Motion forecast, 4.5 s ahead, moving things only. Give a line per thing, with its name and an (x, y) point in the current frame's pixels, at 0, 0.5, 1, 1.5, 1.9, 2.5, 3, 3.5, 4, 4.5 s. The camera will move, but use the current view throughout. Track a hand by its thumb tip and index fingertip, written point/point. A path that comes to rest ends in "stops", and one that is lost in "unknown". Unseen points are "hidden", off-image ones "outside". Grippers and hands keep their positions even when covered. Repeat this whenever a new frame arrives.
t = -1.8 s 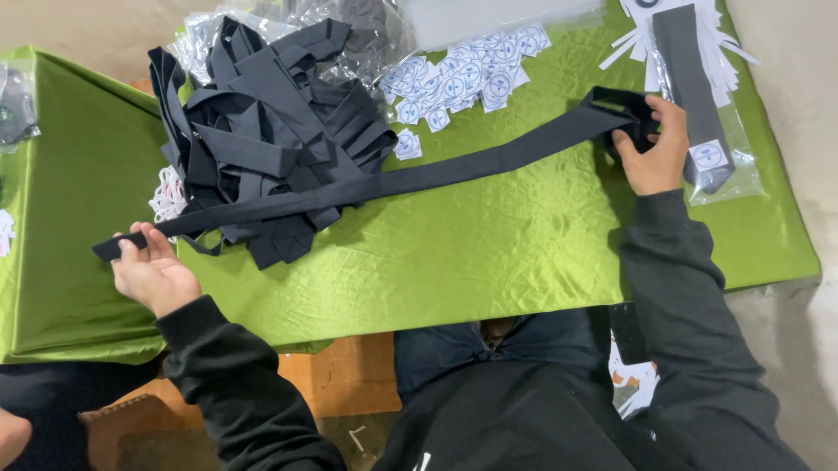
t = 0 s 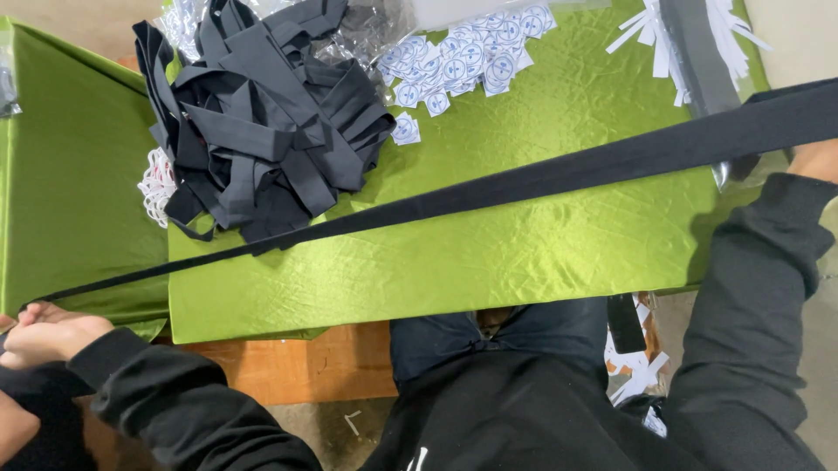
dark gray necktie: (471, 196) (471, 210) (463, 223) (474, 221) (457, 221) (550, 138) (483, 187) (473, 198) (462, 204) (460, 199)
left hand: (19, 335)/outside (41, 313)/outside (45, 272)/(53, 255) (223, 172)/(239, 180) (529, 195)/(534, 157) (308, 194)/(301, 173) (273, 221)/(260, 200) (279, 261)/(254, 232) (274, 274)/(254, 230) (276, 272)/(257, 233)

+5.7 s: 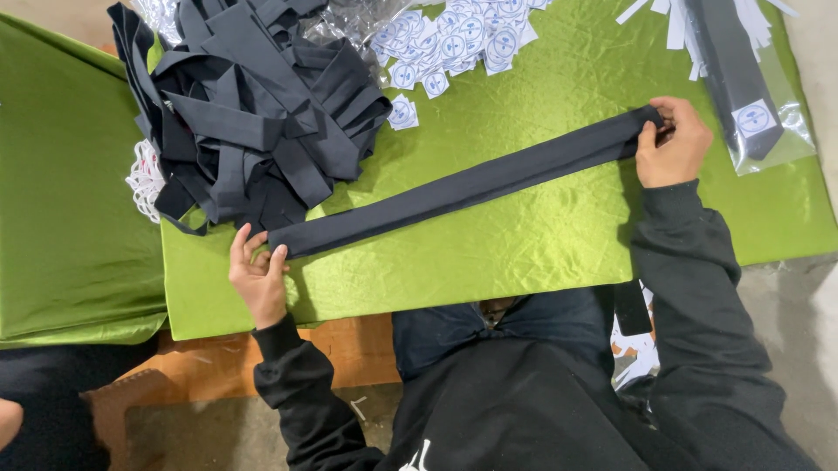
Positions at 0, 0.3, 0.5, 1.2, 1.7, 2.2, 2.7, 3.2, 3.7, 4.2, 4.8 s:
dark gray necktie: (467, 186) (467, 186) (465, 187) (479, 183) (483, 183) (483, 181) (482, 182) (504, 182) (507, 198) stops
left hand: (281, 247)/(249, 226) (270, 244)/(252, 226) (265, 252)/(245, 233) (479, 227)/(471, 187) (483, 229)/(473, 189) (483, 230)/(469, 192) (481, 229)/(468, 194) (466, 215)/(487, 195) (448, 229)/(435, 201) (469, 236)/(454, 201) (504, 238)/(500, 202)
right hand: (655, 124)/(651, 106) (654, 128)/(647, 114) (654, 129)/(645, 113) (493, 211)/(479, 175) (504, 221)/(501, 172) (525, 191)/(537, 149) (522, 199)/(530, 162) (572, 187)/(587, 162) (579, 213)/(591, 183) (529, 228)/(534, 192) (523, 228)/(524, 194)

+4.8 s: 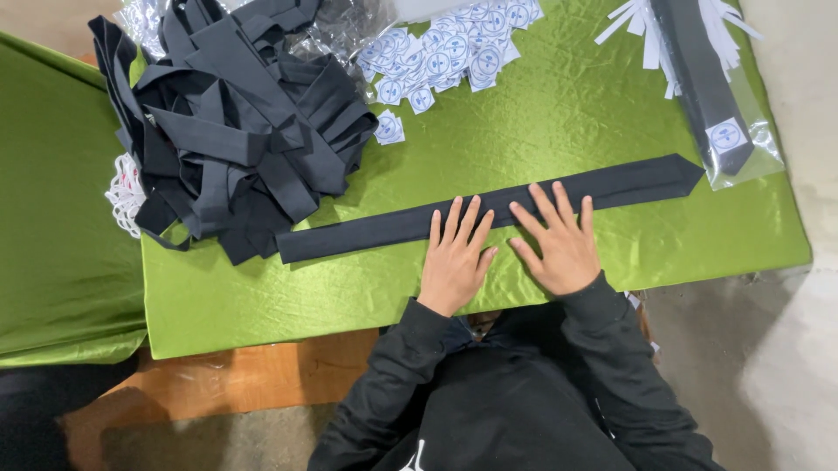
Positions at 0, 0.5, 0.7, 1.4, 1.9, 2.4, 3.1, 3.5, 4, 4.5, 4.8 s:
dark gray necktie: (495, 209) (495, 209) (495, 209) (495, 209) (495, 209) (495, 209) (495, 209) (495, 209) (505, 210) (504, 175) (502, 179)
left hand: (496, 248)/(492, 212) (493, 251)/(490, 211) (498, 248)/(492, 210) (460, 239)/(451, 208) (463, 238)/(450, 210) (450, 235)/(440, 212) (459, 235)/(433, 206) (459, 239)/(436, 211) (457, 239)/(451, 212) (447, 198)/(441, 167) (433, 206)/(422, 172)
right hand: (514, 239)/(515, 205) (485, 253)/(476, 215) (551, 214)/(556, 177) (623, 187)/(643, 159) (622, 188)/(643, 160) (618, 187)/(639, 159) (612, 191)/(638, 153) (613, 198)/(635, 165) (623, 198)/(643, 168) (619, 153)/(641, 122) (618, 151)/(639, 121)

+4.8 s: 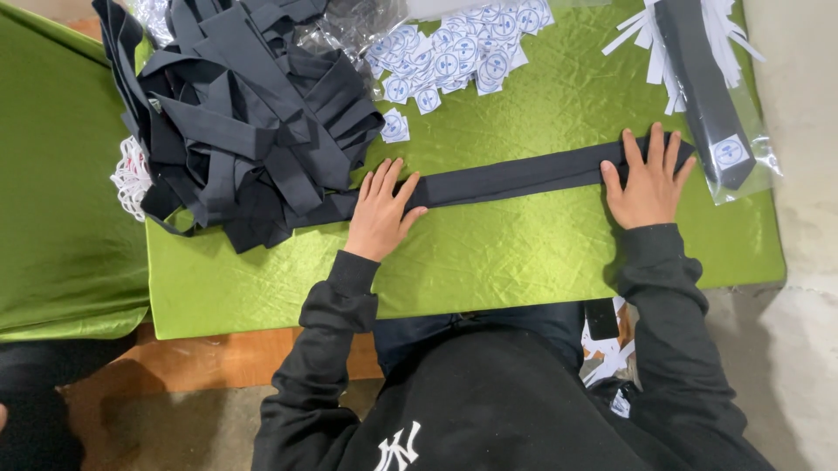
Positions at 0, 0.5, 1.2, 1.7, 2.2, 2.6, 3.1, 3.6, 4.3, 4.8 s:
dark gray necktie: (492, 182) (491, 185) (467, 188) (485, 181) (487, 179) (487, 179) (487, 182) (496, 180) (507, 180) (492, 187)
left hand: (423, 204)/(415, 170) (304, 219)/(297, 213) (282, 225)/(249, 215) (368, 191)/(354, 172) (463, 210)/(447, 172) (493, 202)/(495, 168) (449, 202)/(453, 180) (448, 201)/(449, 180) (318, 208)/(293, 199) (291, 224)/(270, 212)
right hand: (605, 161)/(628, 132) (609, 158)/(625, 131) (615, 156)/(629, 130) (587, 157)/(609, 127) (545, 182)/(556, 148) (496, 197)/(497, 161) (624, 155)/(655, 140) (683, 155)/(711, 137) (693, 157)/(722, 132) (689, 154)/(697, 135)

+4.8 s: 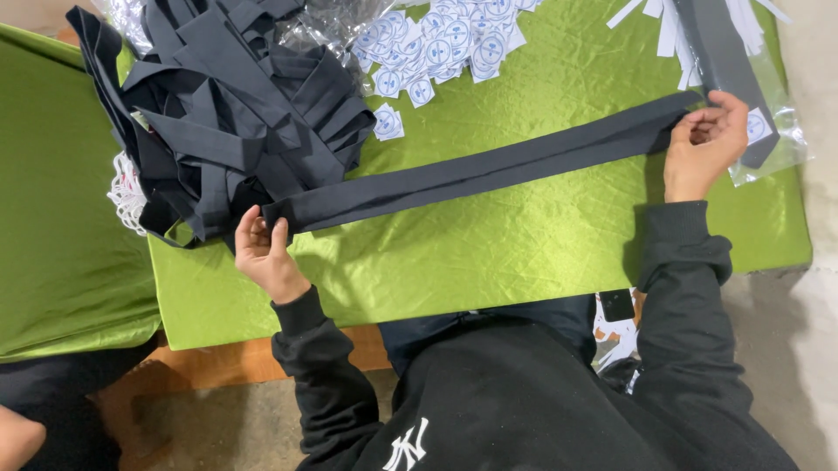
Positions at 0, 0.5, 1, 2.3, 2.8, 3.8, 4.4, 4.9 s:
dark gray necktie: (484, 170) (487, 174) (501, 160) (449, 185) (464, 140) (452, 140) (431, 150) (429, 143)
left hand: (282, 221)/(259, 210) (283, 219)/(271, 210) (294, 205)/(277, 191) (262, 280)/(247, 267) (302, 273)/(285, 251) (299, 270)/(280, 251) (280, 269)/(263, 259) (425, 154)/(417, 132)
right hand: (698, 119)/(707, 98) (657, 101)/(675, 95) (728, 97)/(735, 92) (618, 107)/(644, 80) (616, 17)/outside (598, 25)/(600, 14) (538, 63)/(549, 24) (583, 44)/(565, 43)

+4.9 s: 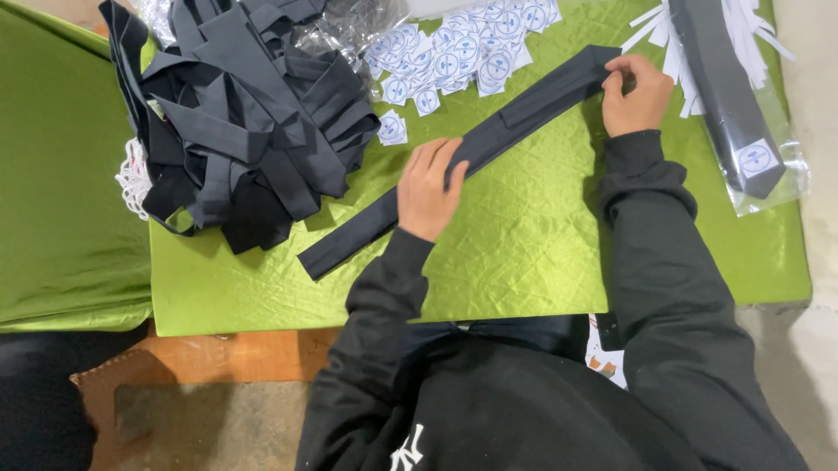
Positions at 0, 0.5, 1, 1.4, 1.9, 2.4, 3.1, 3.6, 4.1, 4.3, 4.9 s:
dark gray necktie: (465, 154) (464, 156) (466, 155) (469, 154) (471, 146) (471, 146) (471, 146) (463, 153) (469, 150) (498, 127) (531, 108)
left hand: (463, 164)/(456, 142) (527, 118)/(532, 104) (531, 119)/(534, 101) (541, 121)/(534, 95) (564, 144)/(543, 91) (532, 158)/(508, 112) (315, 263)/(294, 251) (314, 255)/(294, 249) (350, 238)/(339, 218) (386, 235)/(378, 211) (458, 194)/(476, 159)
right hand: (624, 72)/(606, 69) (629, 67)/(610, 63) (620, 68)/(605, 64) (615, 62)/(610, 58) (552, 94)/(568, 55) (549, 95)/(558, 55) (535, 100)/(546, 57) (377, 259)/(368, 237) (384, 234)/(379, 226) (453, 146)/(460, 137) (594, 69)/(618, 40)

